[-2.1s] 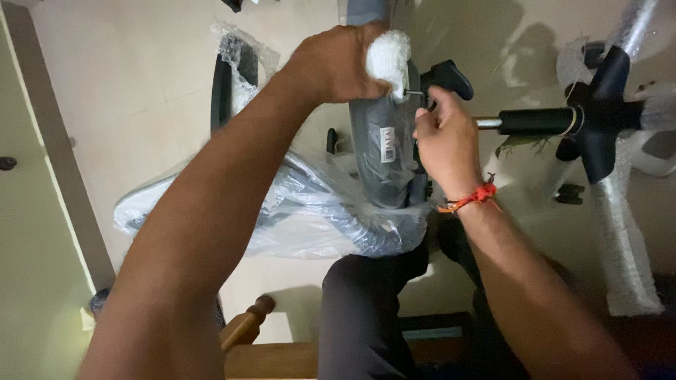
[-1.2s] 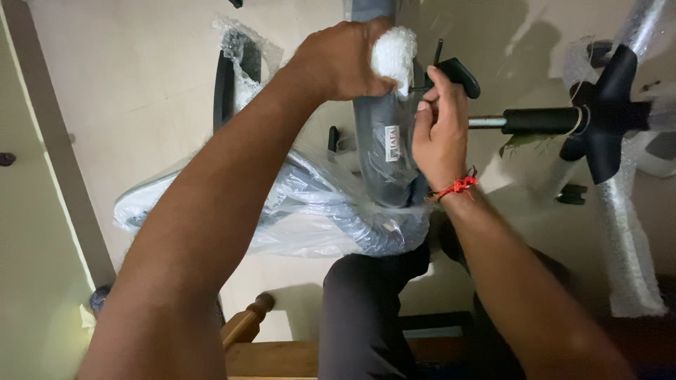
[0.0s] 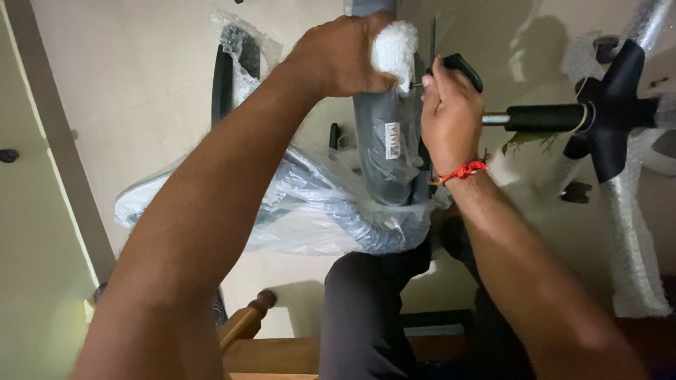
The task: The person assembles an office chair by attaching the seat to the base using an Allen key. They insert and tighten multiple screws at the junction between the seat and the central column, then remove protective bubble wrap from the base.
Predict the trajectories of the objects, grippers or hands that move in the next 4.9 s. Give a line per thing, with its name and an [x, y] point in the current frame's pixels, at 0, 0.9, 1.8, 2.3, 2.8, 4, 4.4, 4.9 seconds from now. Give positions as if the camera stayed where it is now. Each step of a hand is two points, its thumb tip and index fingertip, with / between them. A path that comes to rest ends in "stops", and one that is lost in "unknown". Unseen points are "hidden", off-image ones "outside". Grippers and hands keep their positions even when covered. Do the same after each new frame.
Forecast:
black L-shaped Allen key: [432, 51] [425, 85] [427, 87] [430, 70] [428, 62] [429, 63] [427, 88] [423, 87]
right hand: [432, 77]/[434, 53] [430, 85]/[428, 96] [425, 89]/[420, 80] [436, 77]/[438, 55] [430, 92]/[429, 66] [423, 92]/[434, 48] [422, 92]/[428, 88] [426, 87]/[423, 126]

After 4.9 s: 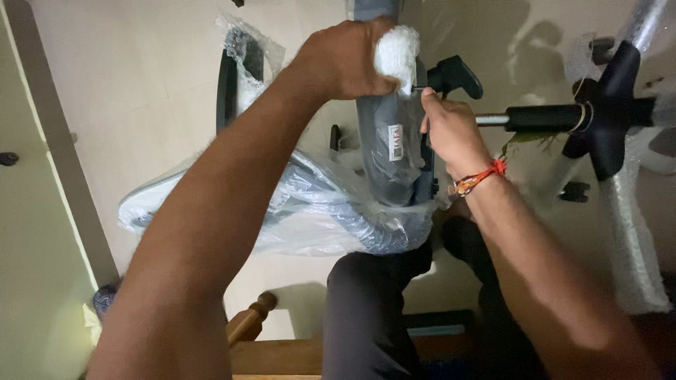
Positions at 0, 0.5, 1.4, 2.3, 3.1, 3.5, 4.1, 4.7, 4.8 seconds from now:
black L-shaped Allen key: [425, 90] [430, 109] [435, 108] hidden [428, 56] [430, 42] [422, 39] [471, 87] [488, 150]
left hand: [389, 91]/[389, 27] [391, 87]/[390, 23] [391, 91]/[391, 25] [390, 92]/[389, 32] [391, 93]/[386, 36] [385, 95]/[385, 41] [383, 96]/[384, 41] [380, 97]/[378, 32] [381, 96]/[383, 32]
right hand: [428, 90]/[424, 128] [434, 133]/[436, 90] [418, 119]/[428, 98] [428, 89]/[424, 89] [433, 64]/[439, 54] [431, 49]/[431, 55] [427, 51]/[431, 49] [483, 103]/[479, 114] [506, 167]/[494, 173]

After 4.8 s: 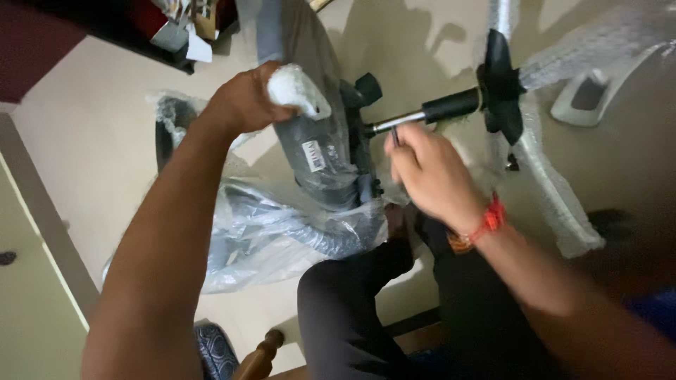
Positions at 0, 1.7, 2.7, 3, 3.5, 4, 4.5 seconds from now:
black L-shaped Allen key: [395, 137] outside hidden hidden [378, 73] [367, 71] [342, 66]
small black screw: hidden hidden [324, 112] [331, 91] [345, 74] [335, 78] [318, 74]
left hand: [295, 116]/[282, 63] [333, 112]/[317, 67] [285, 106]/[265, 65] [279, 108]/[260, 68] [274, 113]/[265, 75] [275, 110]/[265, 71] [278, 114]/[265, 80]
right hand: [399, 148]/[394, 156] outside [317, 110]/[320, 101] [331, 99]/[334, 89] [351, 77]/[356, 69] [342, 80]/[346, 75] [324, 75]/[326, 72]

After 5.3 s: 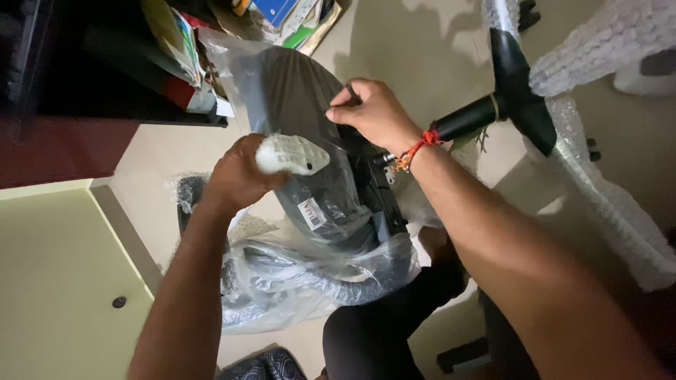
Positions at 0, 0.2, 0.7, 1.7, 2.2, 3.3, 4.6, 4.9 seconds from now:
black L-shaped Allen key: [352, 95] [345, 107] [318, 111] hidden hidden hidden [339, 137] [337, 137]
small black screw: [325, 111] [326, 133] [307, 140] [309, 138] [311, 135] hidden [315, 133] [313, 132]
right hand: [332, 114]/[337, 110] [329, 128]/[333, 123] [315, 142]/[317, 134] [316, 140]/[312, 138] [316, 135]/[314, 134] [345, 213]/[341, 201] [337, 153]/[343, 149] [338, 155]/[338, 150]

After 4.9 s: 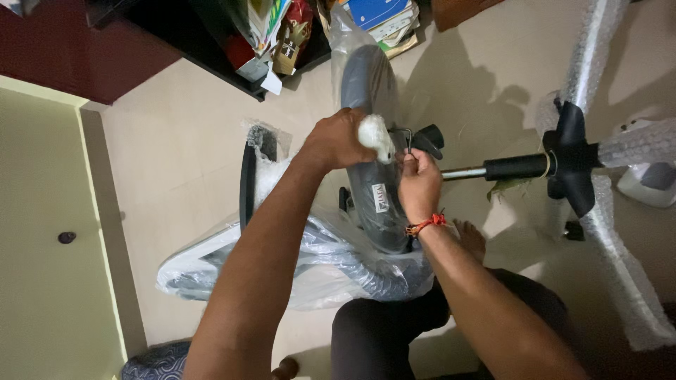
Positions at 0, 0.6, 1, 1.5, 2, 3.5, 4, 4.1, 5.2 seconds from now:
black L-shaped Allen key: [409, 141] [408, 141] [408, 139] [409, 139] [408, 137] [396, 120] [407, 109] [409, 106] [411, 130]
right hand: [409, 156]/[407, 152] [409, 155]/[408, 148] [406, 158]/[407, 146] [409, 152]/[412, 141] [402, 153]/[409, 133] [391, 124]/[403, 137] [395, 96]/[405, 106] [398, 98]/[409, 104] [417, 131]/[413, 134]

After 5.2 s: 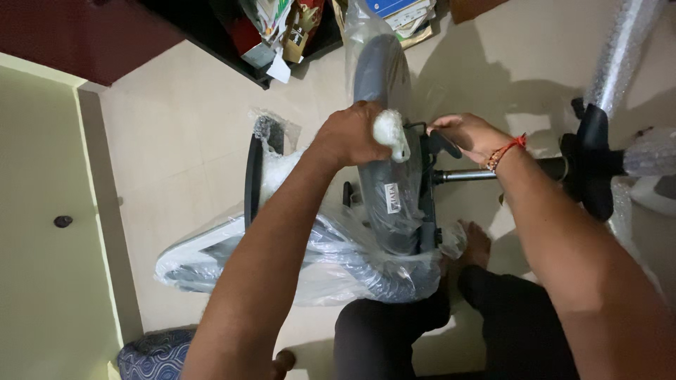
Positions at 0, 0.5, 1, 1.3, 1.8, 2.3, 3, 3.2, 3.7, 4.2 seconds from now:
black L-shaped Allen key: [425, 129] [424, 133] [426, 126] [425, 123] [422, 129] [424, 133] [422, 99] [423, 101] [421, 117] [424, 132]
right hand: [431, 131]/[427, 134] [430, 137]/[424, 136] [427, 132]/[422, 135] [425, 132]/[412, 123] [431, 129]/[419, 122] [432, 141]/[420, 120] [415, 109]/[419, 119] [415, 110]/[431, 80] [425, 110]/[420, 103] [432, 137]/[431, 145]

